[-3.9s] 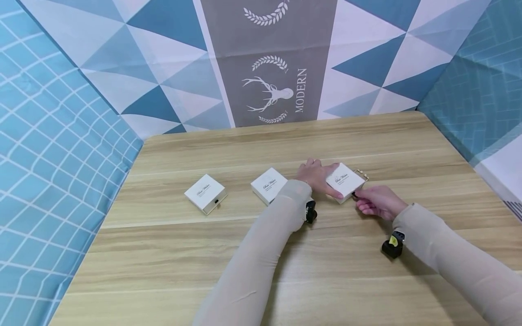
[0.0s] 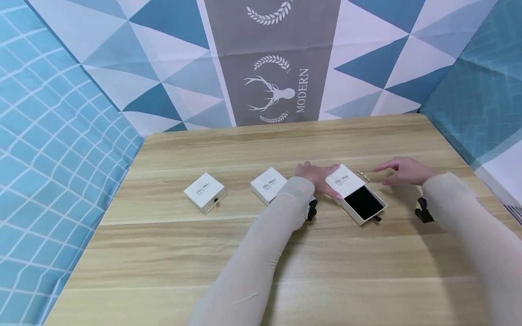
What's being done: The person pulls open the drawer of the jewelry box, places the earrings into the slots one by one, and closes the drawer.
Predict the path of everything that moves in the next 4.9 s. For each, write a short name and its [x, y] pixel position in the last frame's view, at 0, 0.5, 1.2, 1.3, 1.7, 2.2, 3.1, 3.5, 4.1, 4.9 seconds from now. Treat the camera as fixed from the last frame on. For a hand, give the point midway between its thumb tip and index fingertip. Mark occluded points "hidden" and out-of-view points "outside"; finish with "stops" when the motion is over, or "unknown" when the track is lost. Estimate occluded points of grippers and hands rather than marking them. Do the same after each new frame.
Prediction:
small gold earring: [366, 178] [366, 178] [366, 179] [366, 178] [366, 178] [367, 179] [376, 182] [382, 183] [376, 193] [372, 196]
right hand: [376, 177] [367, 180] [366, 181] [366, 180] [364, 180] [366, 181] [377, 183] [382, 184] [377, 192] [377, 198]

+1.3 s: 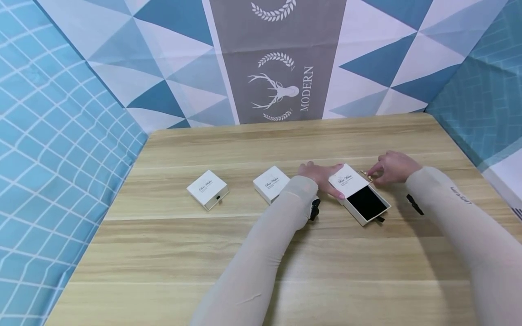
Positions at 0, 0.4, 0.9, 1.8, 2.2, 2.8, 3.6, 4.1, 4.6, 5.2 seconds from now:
small gold earring: [370, 178] [370, 178] [371, 179] [380, 183] [386, 183] [380, 193] [376, 197] [373, 198] stops
right hand: [369, 180] [368, 180] [370, 181] [381, 183] [386, 184] [381, 193] [381, 198] [378, 199] [373, 203] [372, 204]

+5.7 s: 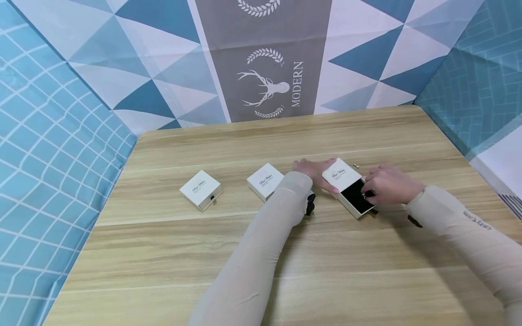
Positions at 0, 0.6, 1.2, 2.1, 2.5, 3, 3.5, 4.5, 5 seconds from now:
small gold earring: [356, 166] [356, 166] [354, 165] [355, 167] [358, 166] [365, 169] [370, 178] hidden hidden
right hand: [364, 195] [360, 163] [353, 166] [354, 167] [357, 167] [364, 170] [370, 175] [373, 187] [370, 187]

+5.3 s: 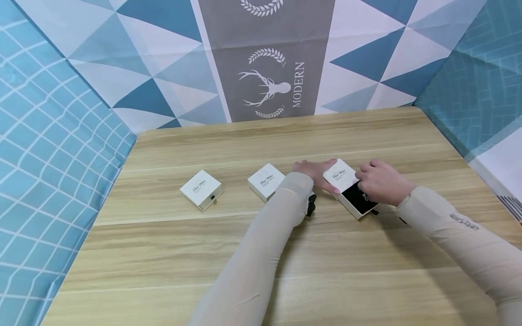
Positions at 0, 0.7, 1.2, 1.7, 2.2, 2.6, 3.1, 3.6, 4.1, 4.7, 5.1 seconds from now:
right hand: [368, 188] [361, 195] [357, 196] [355, 199] [354, 194] [365, 191] [387, 219] [374, 220] [373, 219] stops

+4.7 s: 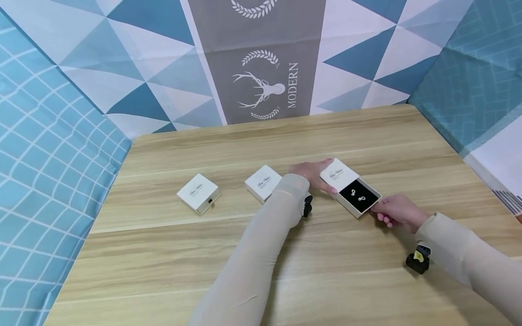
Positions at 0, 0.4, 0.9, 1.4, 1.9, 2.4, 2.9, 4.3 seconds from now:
black-lined jewelry box drawer: [359, 197] [359, 196] [359, 196] [357, 195] [354, 194] [351, 191] [347, 188] [344, 191]
left hand: [332, 175] [332, 175] [332, 175] [332, 175] [332, 175] [332, 175] [332, 175] [233, 173]
right hand: [371, 215] [372, 214] [371, 213] [368, 212] [363, 208] [355, 202] [349, 196] [367, 178]

